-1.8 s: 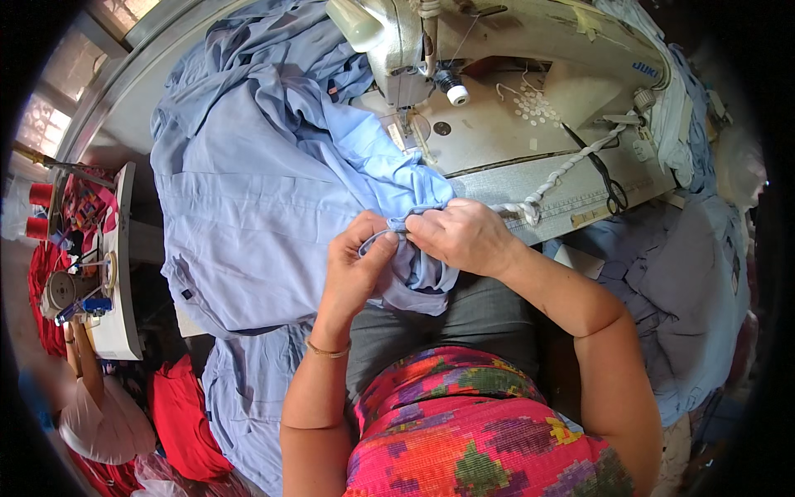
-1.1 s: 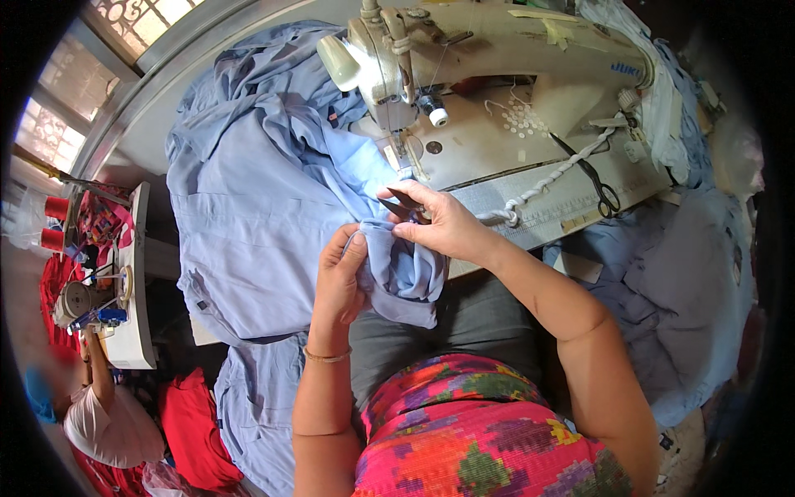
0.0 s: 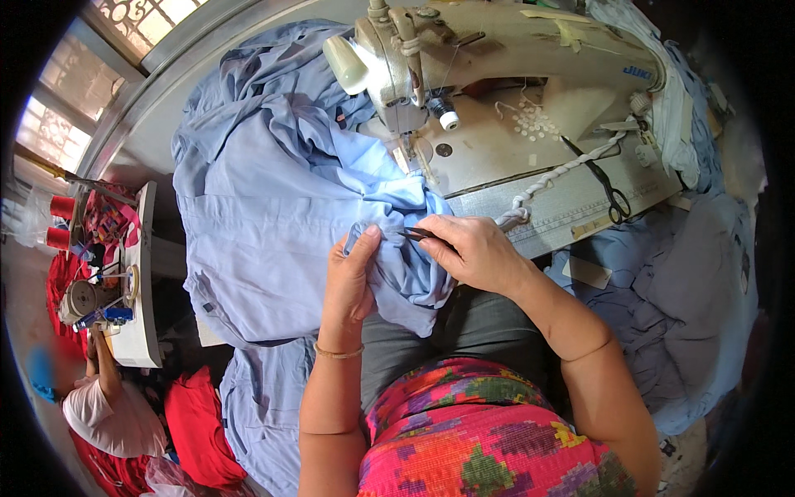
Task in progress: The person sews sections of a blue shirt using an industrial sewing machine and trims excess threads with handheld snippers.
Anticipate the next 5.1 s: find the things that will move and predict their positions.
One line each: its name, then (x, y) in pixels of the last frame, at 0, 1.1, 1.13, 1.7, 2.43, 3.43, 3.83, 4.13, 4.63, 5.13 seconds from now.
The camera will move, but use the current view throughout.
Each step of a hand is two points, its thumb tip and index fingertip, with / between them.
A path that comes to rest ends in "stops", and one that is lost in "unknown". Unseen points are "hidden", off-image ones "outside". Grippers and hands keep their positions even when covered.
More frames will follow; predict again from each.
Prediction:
black thread snippers: (429, 236) (418, 235) (418, 235) (416, 233) (411, 236) (411, 236) (411, 235) (411, 235) (427, 218) (423, 210)
left hand: (374, 227)/(384, 225) (382, 228)/(392, 228) (382, 228)/(393, 227) (385, 231)/(394, 224) (383, 233)/(390, 226) (385, 227)/(391, 230) (385, 222)/(391, 229) (387, 221)/(394, 226) (381, 223)/(395, 220) (396, 240)/(396, 228)
right hand: (425, 246)/(420, 227) (419, 245)/(417, 230) (419, 245)/(416, 230) (416, 242)/(411, 227) (410, 245)/(410, 234) (409, 246)/(411, 233) (411, 242)/(412, 230) (411, 241)/(412, 231) (412, 229)/(416, 210) (400, 229)/(397, 200)

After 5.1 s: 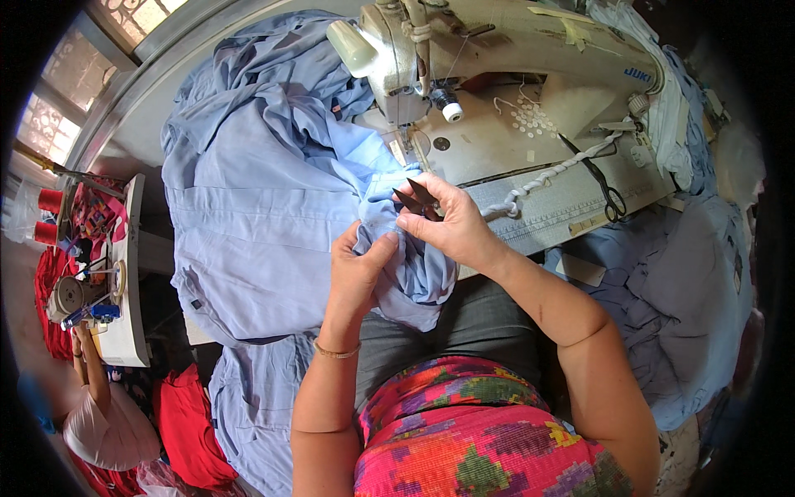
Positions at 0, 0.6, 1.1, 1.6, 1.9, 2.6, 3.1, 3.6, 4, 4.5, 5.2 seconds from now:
black thread snippers: (422, 204) (423, 207) (422, 224) (417, 228) (415, 230) (417, 228) (436, 210) (401, 202) (421, 196) (408, 231) (398, 230)
left hand: (393, 234)/(393, 222) (393, 237)/(393, 224) (394, 235)/(395, 220) (394, 234)/(395, 222) (395, 235)/(396, 223) (395, 235)/(395, 221) (389, 234)/(390, 219) (383, 236)/(382, 223) (362, 231)/(367, 217) (356, 228)/(360, 216) (369, 230)/(367, 217)
right hand: (398, 222)/(395, 193) (400, 223)/(396, 192) (417, 232)/(415, 213) (424, 238)/(420, 222) (422, 238)/(417, 223) (424, 237)/(419, 222) (419, 226)/(415, 202) (382, 222)/(373, 188) (400, 212)/(396, 188) (406, 241)/(402, 225) (401, 242)/(401, 227)

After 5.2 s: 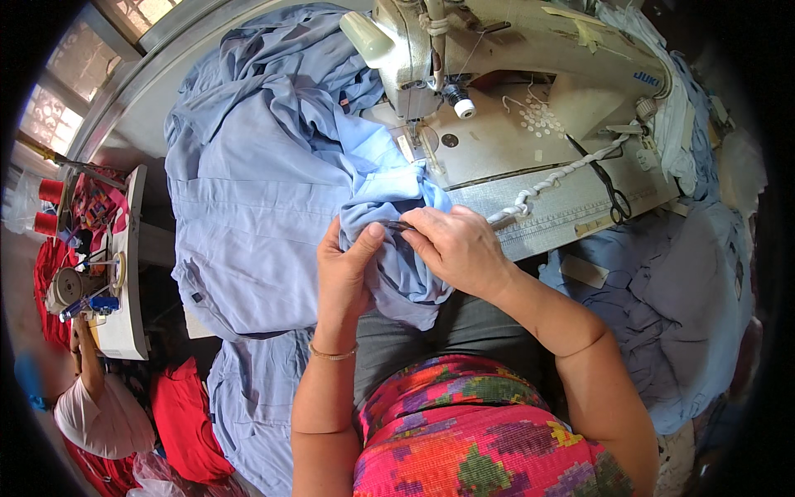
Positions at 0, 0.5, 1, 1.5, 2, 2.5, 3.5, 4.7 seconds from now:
black thread snippers: (405, 226) (406, 228) (417, 230) (414, 228) (413, 230) (407, 232) (448, 244) (452, 216)
left hand: (376, 225)/(373, 212) (377, 222)/(373, 208) (376, 222)/(372, 208) (379, 223)/(373, 209) (379, 226)/(374, 212) (382, 226)/(376, 213) (424, 260)/(415, 220) (398, 245)/(397, 230)
right hand: (407, 238)/(408, 223) (406, 239)/(408, 224) (409, 240)/(414, 222) (408, 241)/(412, 224) (406, 241)/(409, 227) (405, 241)/(412, 234) (420, 253)/(413, 238) (413, 238)/(409, 219)

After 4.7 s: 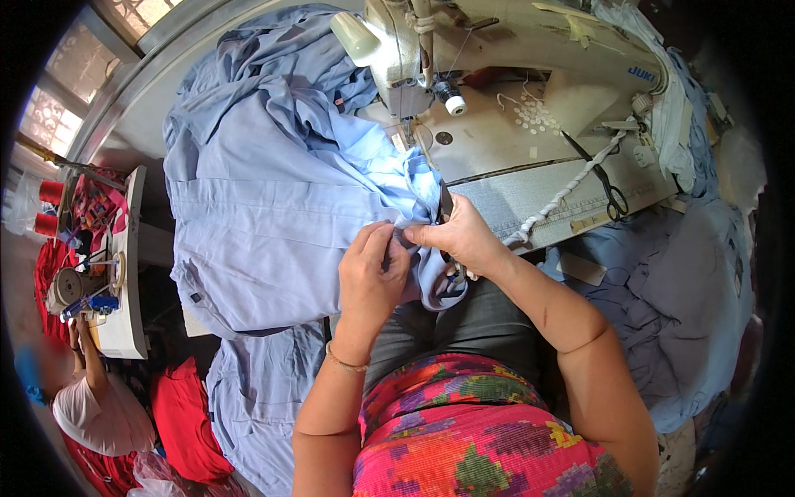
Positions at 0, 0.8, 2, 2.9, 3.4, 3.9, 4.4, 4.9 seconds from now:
black thread snippers: (446, 214) (442, 211) (425, 229) (421, 224) stops
left hand: (392, 242)/(391, 227) (393, 241)/(393, 243) (403, 225)/(409, 229) (404, 226)/(402, 229) stops
right hand: (407, 235)/(403, 217) (407, 232)/(399, 208) (434, 240)/(431, 225) (427, 235)/(425, 218) (431, 238)/(423, 218) (429, 238)/(427, 226) stops

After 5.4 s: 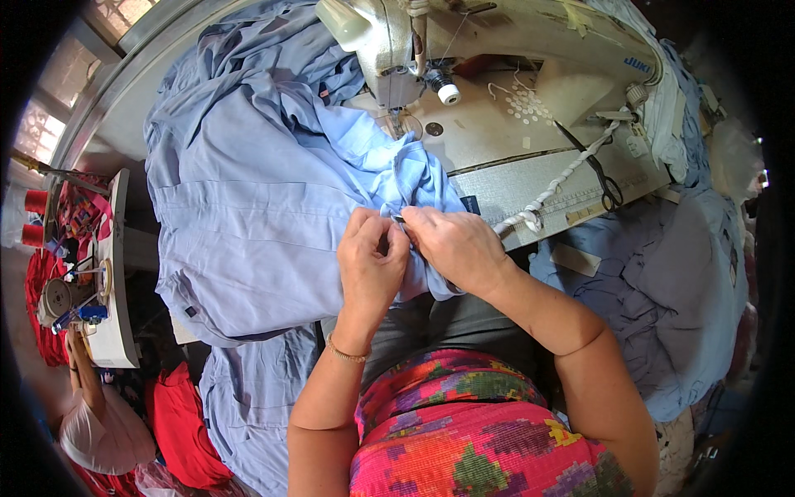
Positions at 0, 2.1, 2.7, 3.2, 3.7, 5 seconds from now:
black thread snippers: (404, 221) (438, 211) (429, 199) stops
left hand: (395, 226)/(390, 229) (361, 226)/(350, 201) (373, 231)/(363, 216) (383, 234)/(386, 231) (388, 234)/(389, 232) (390, 236)/(389, 242)
right hand: (417, 231)/(417, 221) (416, 233)/(408, 183) (407, 221)/(390, 175) (408, 220)/(393, 178) (402, 217)/(394, 181) (404, 229)/(392, 191)

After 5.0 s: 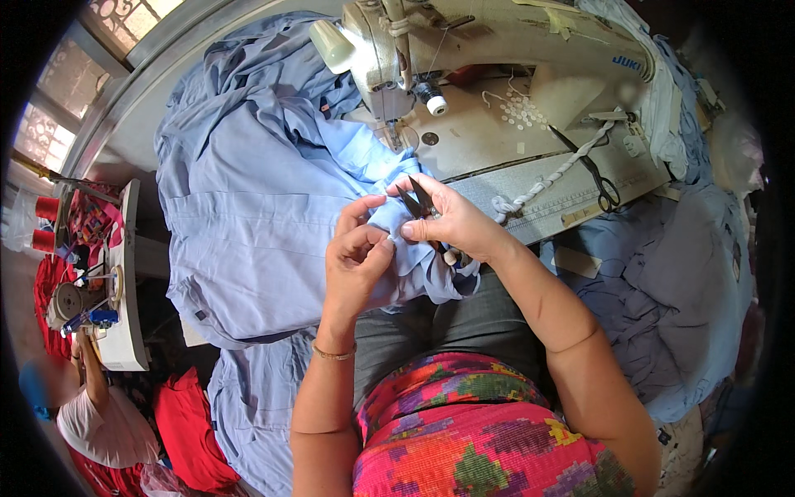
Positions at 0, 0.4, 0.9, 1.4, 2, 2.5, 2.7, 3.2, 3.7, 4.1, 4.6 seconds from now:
black thread snippers: (422, 206) (425, 201) (416, 236) (412, 235) (408, 231) (406, 235) (409, 235) (423, 229) (428, 215) (415, 235) (414, 236)
left hand: (388, 242)/(388, 248) (390, 233)/(400, 237) (395, 234)/(398, 230) (396, 235)/(394, 229) (394, 236)/(393, 239) (388, 235)/(389, 233) (387, 235)/(389, 231) (396, 239)/(398, 240) (395, 241)/(401, 244) (396, 235)/(400, 238) (397, 235)/(399, 236)
right hand: (401, 235)/(391, 199) (418, 218)/(410, 180) (425, 247)/(420, 230) (427, 247)/(421, 231) (414, 243)/(415, 232) (415, 246)/(413, 232) (416, 246)/(415, 228) (410, 237)/(408, 214) (410, 233)/(412, 215) (424, 247)/(423, 229) (427, 246)/(428, 238)

